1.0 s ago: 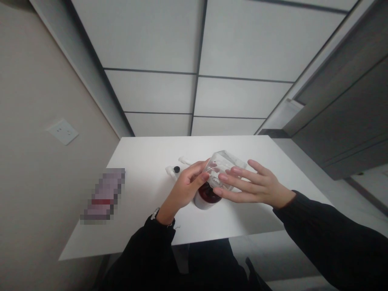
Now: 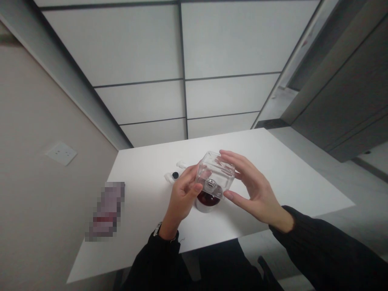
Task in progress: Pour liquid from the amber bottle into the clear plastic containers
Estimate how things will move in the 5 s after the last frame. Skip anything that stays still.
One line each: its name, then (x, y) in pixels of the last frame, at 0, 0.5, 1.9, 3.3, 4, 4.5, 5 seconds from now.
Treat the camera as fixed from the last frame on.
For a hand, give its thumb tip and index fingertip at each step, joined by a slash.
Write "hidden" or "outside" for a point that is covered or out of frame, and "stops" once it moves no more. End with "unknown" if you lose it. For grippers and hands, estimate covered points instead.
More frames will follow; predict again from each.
left hand: (202, 184)/(208, 165) (201, 188)/(204, 163) (201, 194)/(205, 171) (204, 199)/(205, 174) (205, 199)/(201, 166) (207, 203)/(197, 163) (208, 204)/(198, 165)
right hand: (221, 193)/(221, 158) (222, 195)/(220, 160) (223, 198)/(220, 164) (224, 201)/(219, 168) (224, 201)/(218, 168) (223, 202)/(214, 171) (224, 203)/(213, 172)

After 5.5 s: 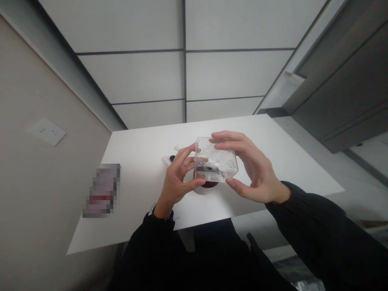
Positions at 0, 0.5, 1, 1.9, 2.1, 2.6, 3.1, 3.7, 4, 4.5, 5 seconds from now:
clear square plastic bottle: (215, 160) (215, 159) (216, 159) (217, 158) (216, 159) (215, 160) (215, 159) (218, 157) (219, 153) (224, 146) (243, 184)
left hand: (206, 184)/(197, 145) (206, 184)/(197, 144) (206, 183)/(198, 145) (213, 186)/(195, 142) (215, 174)/(210, 162) (215, 171)/(210, 167) (214, 171)/(208, 169) (203, 174)/(195, 141) (200, 168)/(198, 139) (198, 170)/(195, 143) (215, 191)/(193, 160)
right hand: (223, 182)/(214, 150) (221, 182)/(212, 149) (223, 182)/(214, 149) (223, 181)/(217, 150) (223, 180)/(216, 149) (223, 181)/(215, 152) (224, 179)/(216, 151) (224, 175)/(216, 143) (227, 166)/(221, 137) (239, 141)/(220, 139) (243, 170)/(231, 176)

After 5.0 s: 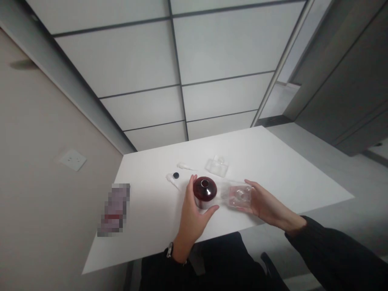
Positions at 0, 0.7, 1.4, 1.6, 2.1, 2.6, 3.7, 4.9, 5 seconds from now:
clear square plastic bottle: (240, 196) (228, 191) (207, 197) (203, 197) (202, 196) hidden (203, 195) (207, 198) (207, 198)
amber bottle with white label: (205, 193) (203, 194) (184, 179) (182, 177) (177, 171) (215, 185) (234, 194) (231, 188) (231, 188)
left hand: (215, 204)/(193, 176) (212, 200)/(193, 178) (191, 187)/(177, 166) (189, 183)/(175, 165) (187, 177)/(172, 161) (228, 205)/(209, 164) (206, 206)/(195, 182) (213, 210)/(201, 179) (213, 210)/(201, 179)
right hand: (240, 183)/(229, 189) (237, 182)/(232, 187) (206, 207)/(207, 183) (202, 210)/(205, 178) (217, 186)/(215, 179) (212, 213)/(221, 166) (228, 205)/(229, 178) (231, 195)/(226, 176) (231, 194)/(226, 176)

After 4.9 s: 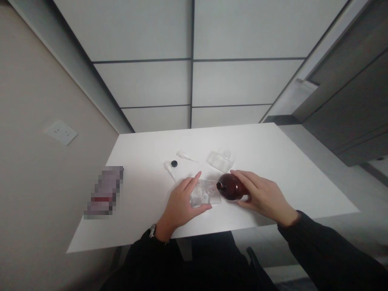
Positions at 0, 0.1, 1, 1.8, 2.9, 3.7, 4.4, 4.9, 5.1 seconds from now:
right hand: (233, 194)/(231, 173) (233, 193)/(231, 173) (238, 190)/(230, 173) (240, 188)/(228, 172) stops

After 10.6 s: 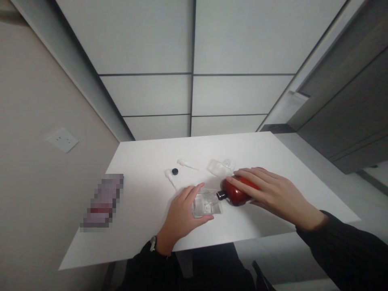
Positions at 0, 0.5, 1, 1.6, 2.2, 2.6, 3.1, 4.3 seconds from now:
clear square plastic bottle: (207, 205) (207, 202) (207, 203) (207, 203) (207, 203) (208, 202) (198, 193) hidden
amber bottle with white label: (241, 190) (242, 189) (242, 189) (242, 189) (242, 190) (239, 193) (259, 195) (263, 195)
left hand: (212, 216)/(205, 184) (211, 216)/(205, 184) (211, 216)/(205, 184) (212, 216)/(205, 185) (211, 216)/(205, 185) (209, 215)/(202, 192) (200, 199)/(192, 178) (221, 175)/(219, 147)
right hand: (250, 183)/(230, 179) (250, 183)/(230, 179) (250, 183)/(230, 179) (249, 183)/(229, 179) (249, 187)/(230, 179) (238, 201)/(233, 176) (246, 204)/(260, 176) (250, 203)/(262, 180)

